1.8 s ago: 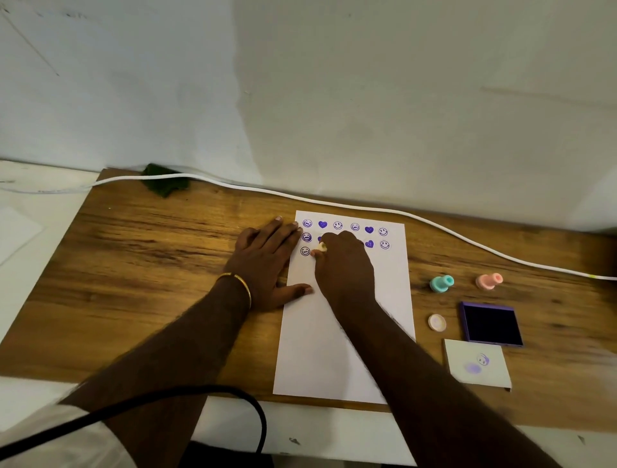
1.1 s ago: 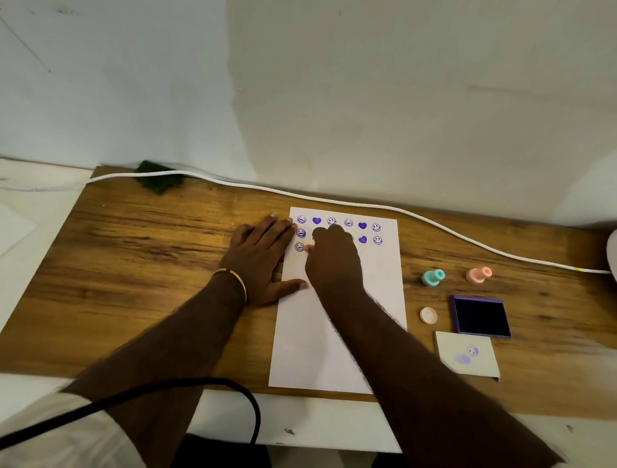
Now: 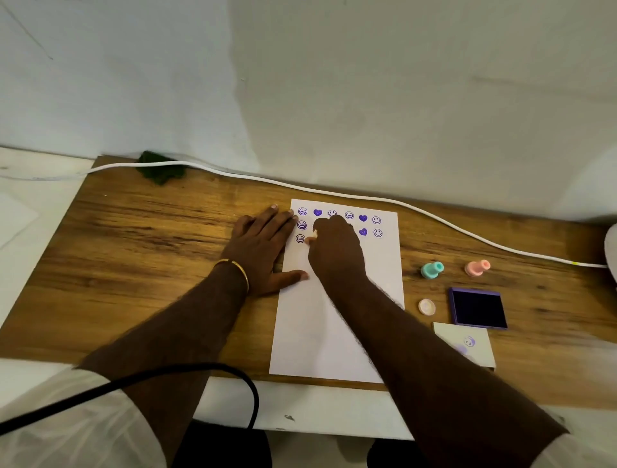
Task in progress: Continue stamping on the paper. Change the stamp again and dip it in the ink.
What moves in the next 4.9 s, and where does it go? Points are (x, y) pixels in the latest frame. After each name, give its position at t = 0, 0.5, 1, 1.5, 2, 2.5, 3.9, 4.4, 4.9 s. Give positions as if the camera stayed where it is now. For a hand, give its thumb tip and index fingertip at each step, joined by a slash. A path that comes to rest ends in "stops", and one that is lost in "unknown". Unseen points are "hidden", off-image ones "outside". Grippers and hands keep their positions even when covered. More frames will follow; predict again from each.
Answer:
pale yellow stamp: (314, 234) (314, 234) (313, 236) (322, 233) (387, 257) (528, 298) (532, 290) (521, 286) (532, 287)
cream stamp cap: (426, 307) (426, 307) (426, 307) (426, 307) (426, 307) (426, 307) (460, 284) (466, 275) (469, 270)
left hand: (306, 270)/(293, 216) (306, 270)/(293, 216) (304, 271)/(291, 217) (306, 270)/(294, 215) (309, 275)/(295, 213) (361, 287)/(351, 260) (474, 296)/(462, 277) (474, 289)/(466, 264) (472, 281)/(470, 259)
right hand: (314, 234)/(317, 224) (314, 233)/(317, 222) (311, 236)/(317, 223) (312, 233)/(319, 224) (380, 251)/(371, 249) (487, 286)/(463, 277) (487, 280)/(475, 275) (483, 278)/(470, 271) (485, 275)/(477, 266)

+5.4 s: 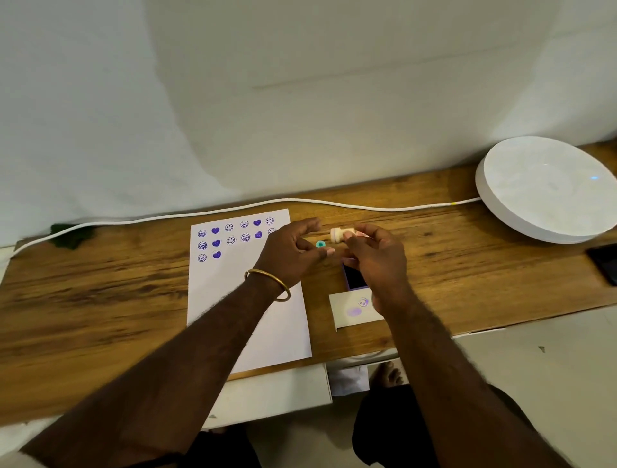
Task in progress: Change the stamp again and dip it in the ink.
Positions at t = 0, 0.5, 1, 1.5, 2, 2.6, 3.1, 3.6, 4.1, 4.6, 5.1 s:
pink stamp: (362, 234) (362, 234) (362, 234) (359, 238) (367, 235) (346, 257) (341, 252) (363, 241) stops
pink stamp cap: hidden hidden hidden hidden (359, 234) (341, 258) (333, 250) (319, 285) (318, 284) hidden hidden
left hand: (330, 248)/(321, 220) (318, 296)/(300, 255) (318, 293)/(300, 256) (334, 242)/(328, 231) (367, 248)/(359, 218) (352, 272)/(348, 247) (340, 258)/(334, 241) (325, 292)/(323, 277) (323, 282)/(317, 265) (366, 260)/(358, 225) (364, 249)/(362, 224)
right hand: (350, 234)/(355, 225) (343, 244)/(347, 231) (341, 242)/(348, 227) (362, 241)/(361, 222) (374, 236)/(366, 226) (355, 255)/(338, 257) (347, 250)/(333, 252) (367, 239)/(352, 243) (365, 242)/(354, 233) (361, 244)/(352, 229) (371, 235)/(356, 235)

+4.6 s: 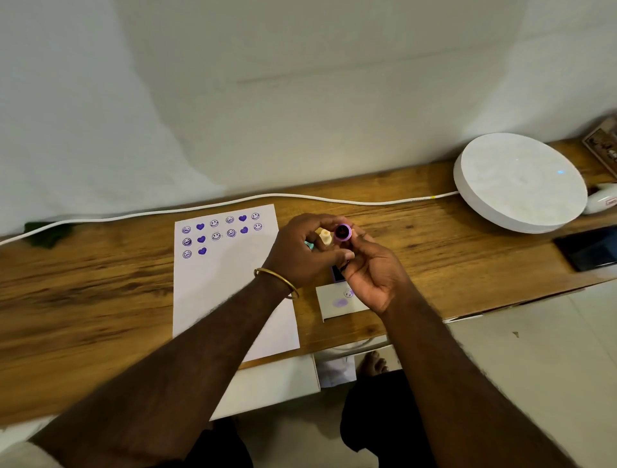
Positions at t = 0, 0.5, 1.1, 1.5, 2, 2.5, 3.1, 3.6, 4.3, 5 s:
pink stamp: (344, 233) (346, 230) (357, 254) (354, 256) (352, 256) (348, 259) (346, 259) (349, 257) stops
left hand: (350, 251)/(341, 217) (348, 240)/(346, 216) (338, 278)/(335, 250) (344, 274)/(337, 250) (341, 272)/(335, 250) stops
right hand: (345, 236)/(336, 222) (355, 227)/(340, 227) (355, 251)/(357, 250) (353, 253)/(353, 248) (351, 255)/(351, 249) (348, 265)/(351, 252) (344, 270)/(346, 255) (350, 260)/(350, 256) stops

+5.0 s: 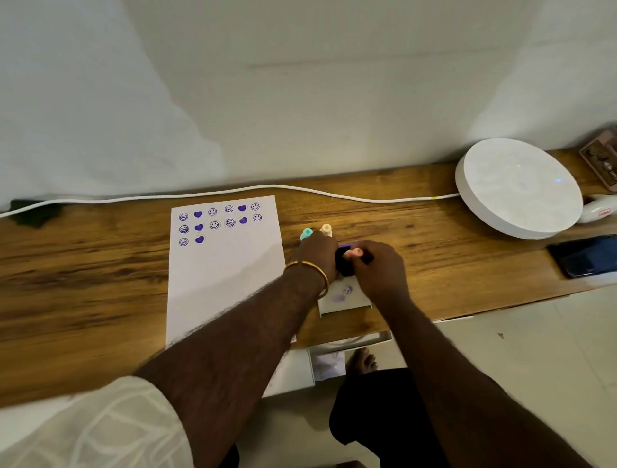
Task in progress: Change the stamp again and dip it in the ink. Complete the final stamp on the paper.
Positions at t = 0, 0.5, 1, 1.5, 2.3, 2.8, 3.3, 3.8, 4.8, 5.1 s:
pink stamp: (353, 254) (374, 237) (314, 227) (227, 230) (220, 233) (216, 234) (212, 238) stops
left hand: (339, 266)/(334, 248) (348, 272)/(340, 249) (214, 265)/(189, 230) (197, 266)/(178, 229) stops
right hand: (352, 252)/(350, 251) (378, 238)/(366, 236) (320, 228)/(306, 226) (221, 228)/(225, 227) (213, 232)/(220, 224) (210, 233)/(218, 224) (212, 235)/(215, 225) (212, 235)/(215, 222) (209, 233)/(215, 223) (207, 235)/(213, 222)

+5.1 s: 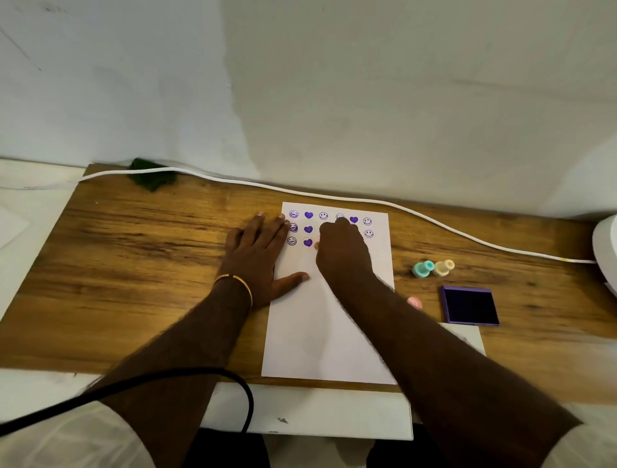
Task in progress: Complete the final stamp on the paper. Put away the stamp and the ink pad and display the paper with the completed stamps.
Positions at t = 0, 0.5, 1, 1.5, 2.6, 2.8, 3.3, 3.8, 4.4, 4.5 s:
pink stamp: (317, 245) (320, 243) (321, 242) (377, 238) (506, 291) (495, 282) (465, 283) (466, 284) (459, 289) (460, 290)
pink stamp cap: (415, 303) (415, 303) (415, 303) hidden (427, 309) (425, 308) (450, 290) (471, 286) (467, 292) (469, 292)
left hand: (306, 270)/(285, 223) (306, 270)/(285, 222) (305, 269)/(284, 223) (307, 271)/(285, 222) (432, 319)/(423, 292) (432, 306)/(415, 296) (448, 298)/(443, 278) (459, 297)/(472, 272) (461, 299)/(460, 277) (467, 302)/(465, 276)
right hand: (320, 240)/(325, 227) (322, 238)/(327, 227) (320, 237)/(326, 227) (381, 233)/(372, 235) (529, 296)/(509, 294) (519, 287)/(493, 285) (484, 286)/(475, 281) (480, 287)/(479, 279) (476, 293)/(464, 279) (476, 291)/(467, 278)

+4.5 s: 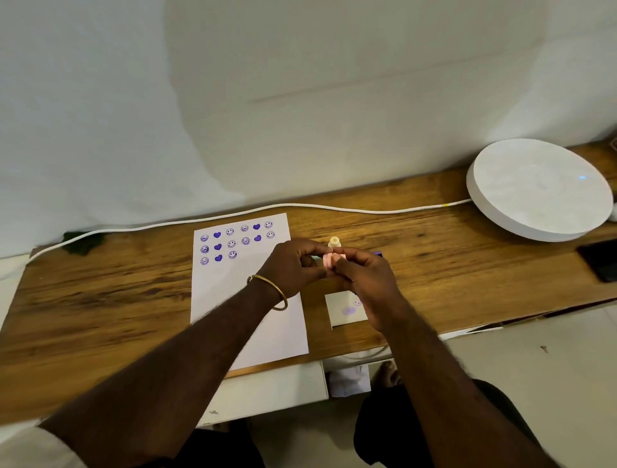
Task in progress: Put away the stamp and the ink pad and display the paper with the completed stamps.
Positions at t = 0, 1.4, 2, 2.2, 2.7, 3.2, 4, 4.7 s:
pink stamp: (335, 261) (351, 241) stops
white ink pad lid: (347, 308) (347, 308) (356, 313) (356, 312) (360, 291) (364, 267) (363, 269) (357, 270)
left hand: (333, 269)/(332, 248) (330, 298)/(311, 278) (337, 314)/(326, 306) (339, 312)/(327, 303) (349, 302)/(339, 289) (349, 282)/(337, 258) (354, 283)/(341, 261) (325, 269)/(313, 256)
right hand: (333, 258)/(330, 249) (378, 256)/(387, 238) (368, 306)/(389, 280) (365, 301)/(392, 281) (378, 286)/(394, 269) (394, 267)/(398, 252) (388, 269)/(395, 254) (375, 251)/(389, 237)

